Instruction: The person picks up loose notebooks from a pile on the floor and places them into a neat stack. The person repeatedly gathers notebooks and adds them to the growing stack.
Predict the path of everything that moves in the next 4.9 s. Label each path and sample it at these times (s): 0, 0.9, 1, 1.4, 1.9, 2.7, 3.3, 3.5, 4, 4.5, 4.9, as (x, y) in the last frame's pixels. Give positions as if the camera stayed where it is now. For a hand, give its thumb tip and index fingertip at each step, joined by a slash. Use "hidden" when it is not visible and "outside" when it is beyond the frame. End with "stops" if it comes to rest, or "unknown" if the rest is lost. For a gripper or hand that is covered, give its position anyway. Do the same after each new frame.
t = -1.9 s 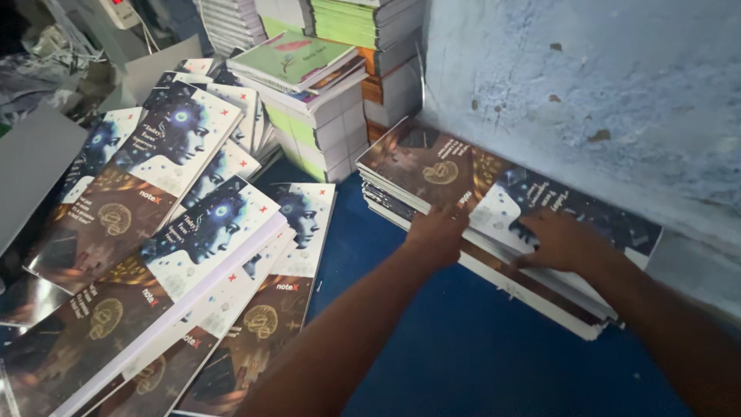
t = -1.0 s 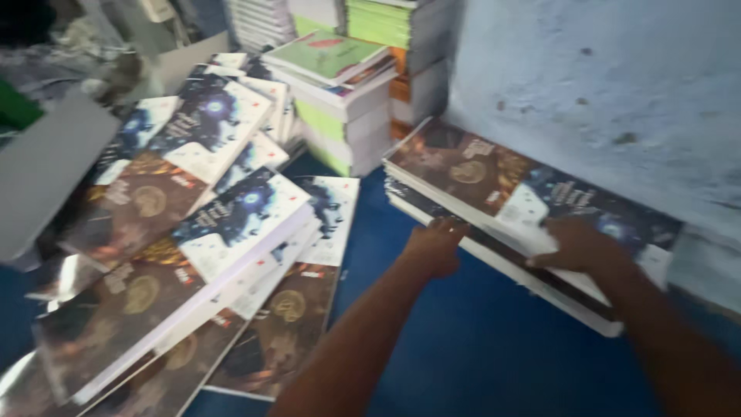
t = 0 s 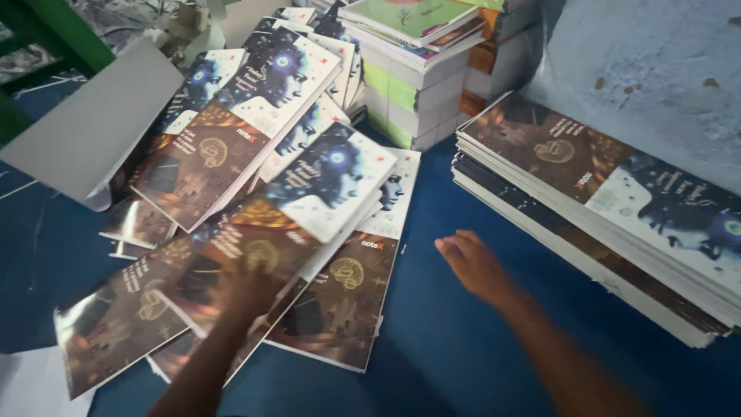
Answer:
long brown and blue notebook: (284, 232) (381, 263) (390, 267) (436, 259) (503, 254) stops
long brown and blue notebook: (179, 290) (179, 290) (179, 290) (179, 290) (179, 290) (221, 279) (340, 265) (345, 259) (341, 267) (379, 280) (415, 297)
left hand: (286, 290)/(271, 274) (359, 294)/(345, 278) (366, 292)/(357, 270) (453, 321)/(436, 275) (398, 295)/(395, 283) (292, 288)/(255, 271) (390, 274)/(371, 258) (365, 272)/(359, 256) (303, 288)/(270, 263) (343, 299)/(328, 284) (373, 311)/(367, 278)
right hand: (442, 246)/(443, 242) (419, 282)/(421, 266) (410, 278)/(415, 262) (410, 264)/(436, 258) (516, 249)/(514, 229) (532, 259)/(540, 232) (526, 261)/(535, 238) (526, 263)/(535, 247) (522, 259)/(532, 231) (522, 267)/(525, 227) (519, 264)/(522, 230)

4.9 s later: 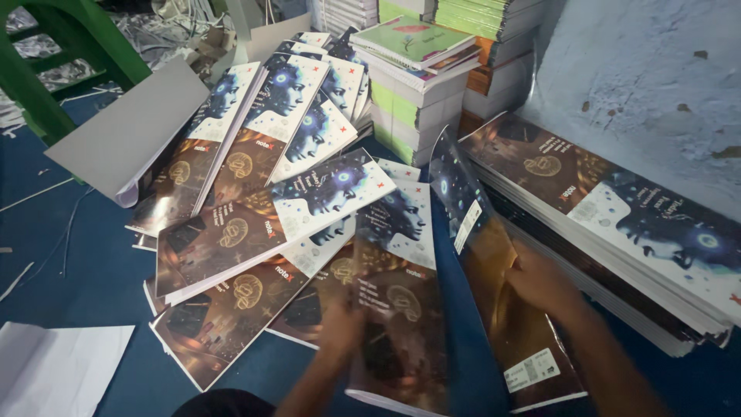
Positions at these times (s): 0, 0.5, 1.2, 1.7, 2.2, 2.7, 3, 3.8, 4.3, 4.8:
long brown and blue notebook: (396, 278) (441, 278) (492, 258) (490, 260) (482, 260) (483, 258) (478, 257) stops
long brown and blue notebook: (272, 218) (272, 218) (272, 218) (272, 218) (272, 218) (272, 218) (279, 218) (306, 251) (321, 258) (315, 258)
left hand: (367, 307)/(363, 278) (446, 306)/(419, 274) (525, 305)/(494, 260) (525, 309)/(507, 266) (470, 313)/(478, 270) (300, 253)/(285, 230) (268, 260)/(244, 246) (332, 306)/(324, 293) (335, 321)/(329, 306) (297, 289)/(251, 273)
right hand: (504, 270)/(508, 239) (497, 271)/(501, 242) (503, 260)/(508, 246) (479, 264)/(501, 256) (493, 259)/(513, 256) (495, 260)/(516, 251) (494, 259)/(514, 248) (492, 258)/(514, 251) (495, 258)/(516, 252) (494, 259)/(516, 221)

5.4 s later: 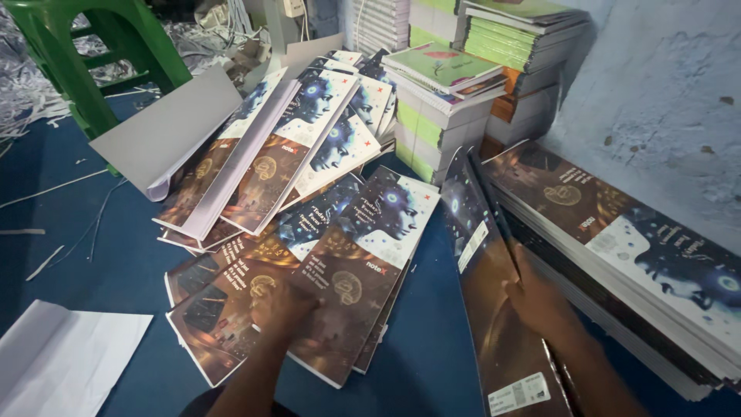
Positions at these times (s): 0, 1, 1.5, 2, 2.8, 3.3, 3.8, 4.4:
long brown and blue notebook: (353, 266) (452, 278) (466, 277) (470, 277) stops
long brown and blue notebook: (278, 266) (278, 266) (278, 266) (278, 266) (294, 262) (312, 270) (311, 273) (321, 276)
left hand: (319, 301)/(296, 287) (464, 336)/(445, 285) (503, 339)/(467, 301) (504, 340)/(482, 302) (292, 303)/(265, 285) (327, 308)/(309, 300) (290, 294)/(282, 283) (285, 313)/(246, 292)
right hand: (505, 280)/(523, 243) (493, 279)/(513, 241) (488, 270)/(506, 246) (469, 283)/(511, 249) (482, 295)/(515, 248) (483, 294)/(515, 248) (486, 297)/(517, 251) (489, 297)/(520, 251)

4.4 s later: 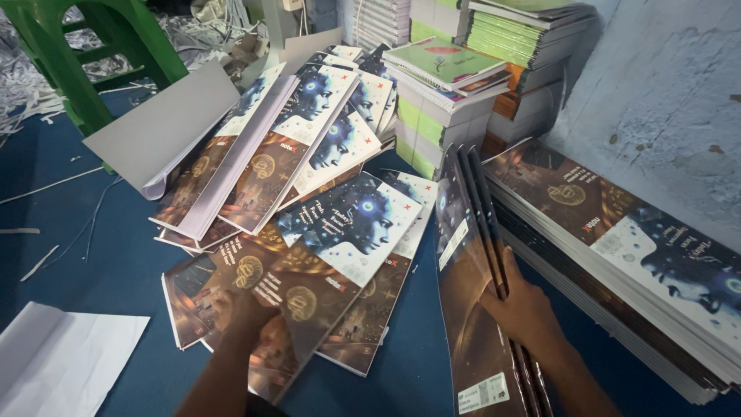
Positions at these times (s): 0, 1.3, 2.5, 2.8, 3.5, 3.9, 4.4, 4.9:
long brown and blue notebook: (505, 266) (501, 268) (496, 256) (492, 252) (498, 249) stops
long brown and blue notebook: (493, 269) (490, 270) (484, 258) (481, 254) (488, 251) stops
long brown and blue notebook: (470, 280) (472, 279) (473, 259) (471, 255) (479, 253) stops
long brown and blue notebook: (315, 276) (428, 276) (457, 255) (451, 251) (454, 247) stops
long brown and blue notebook: (261, 257) (261, 257) (261, 257) (261, 257) (281, 245) (292, 246) (321, 247) (328, 262)
left hand: (279, 313)/(240, 292) (423, 299)/(419, 270) (484, 299)/(466, 275) (463, 304)/(468, 280) (314, 285)/(284, 263) (343, 295)/(307, 270) (387, 289)/(355, 272) (305, 290)/(287, 261)
right hand: (484, 297)/(515, 251) (481, 296)/(511, 247) (476, 274)/(509, 246) (451, 282)/(506, 251) (468, 285)/(512, 252) stops

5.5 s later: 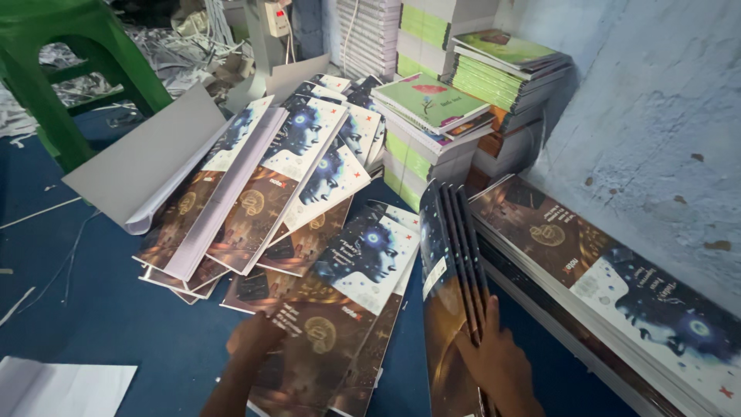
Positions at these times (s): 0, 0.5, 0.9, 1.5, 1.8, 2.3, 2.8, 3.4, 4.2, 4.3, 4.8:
long brown and blue notebook: (446, 306) (448, 308) (451, 309) (449, 301) (453, 302) (461, 305) (467, 305) (466, 303) (465, 307) stops
long brown and blue notebook: (333, 310) (380, 318) (406, 310) (438, 307) (441, 307) (447, 313) (451, 312) (448, 313) (455, 316) stops
long brown and blue notebook: (380, 324) (380, 324) (380, 324) (380, 324) (380, 324) (380, 324) (361, 299) (372, 307) (426, 314) (440, 316) (457, 321)
left hand: (283, 336)/(272, 332) (348, 345)/(345, 323) (393, 343)/(383, 308) (469, 350)/(430, 315) (481, 371)/(428, 316) (480, 378)/(476, 341) (334, 336)/(326, 314) (325, 361)/(317, 349) (421, 373)/(401, 334) (437, 374)/(415, 313) (455, 367)/(444, 326)
right hand: (456, 334)/(497, 298) (455, 333)/(497, 295) (457, 333)/(497, 298) (471, 316)/(494, 298) (476, 319)/(492, 294) (448, 330)/(500, 300) (462, 327)/(496, 295) (460, 330)/(495, 298) (457, 327)/(494, 295) (456, 327)/(494, 295) (428, 317)/(483, 308)

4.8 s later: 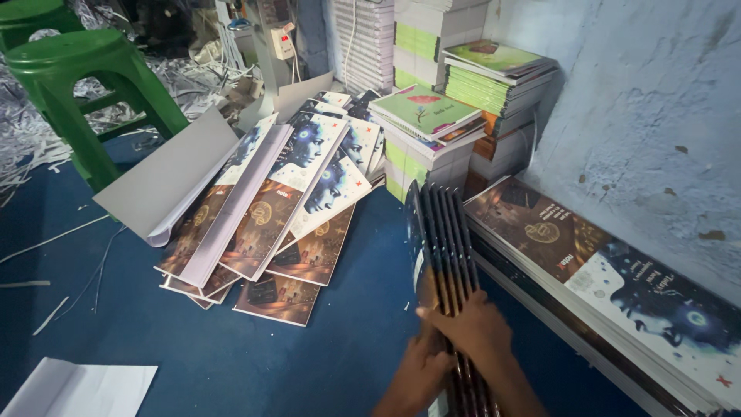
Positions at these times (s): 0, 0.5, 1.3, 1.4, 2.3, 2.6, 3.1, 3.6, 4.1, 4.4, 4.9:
long brown and blue notebook: (477, 299) (478, 297) (514, 316) (518, 322) (514, 314) (516, 308) (514, 311) (515, 319) stops
long brown and blue notebook: (469, 300) (470, 298) (508, 322) (512, 327) (508, 322) (510, 317) (509, 320) (511, 326) stops
long brown and blue notebook: (461, 301) (463, 300) (502, 327) (506, 333) (502, 330) (505, 326) (504, 327) (507, 333) stops
long brown and blue notebook: (453, 302) (456, 301) (496, 333) (500, 338) (498, 337) (501, 333) (500, 335) (503, 339) (507, 338) stops
long brown and blue notebook: (443, 303) (449, 302) (491, 338) (494, 344) (493, 343) (496, 341) (495, 343) (499, 346) (504, 344) stops
long brown and blue notebook: (428, 303) (431, 303) (478, 344) (481, 350) (481, 355) (484, 355) (487, 357) (493, 355) (497, 357) stops
left hand: (447, 360)/(439, 322) (442, 342)/(440, 321) (475, 324)/(482, 305) (482, 332)/(487, 312) (342, 247)/(366, 256) (354, 243)/(375, 251) (364, 247)/(394, 258) (447, 340)/(455, 260) (436, 329)/(442, 283) (437, 329)/(442, 283) (422, 322)/(442, 276)
right hand: (421, 312)/(476, 304) (451, 313)/(477, 296) (514, 339)/(506, 316) (525, 344)/(516, 317) (522, 371)/(519, 303) (506, 373)/(526, 303) (506, 369)/(521, 304) (505, 355)/(517, 311) (527, 384)/(541, 311) outside/(620, 357) outside/(628, 375)

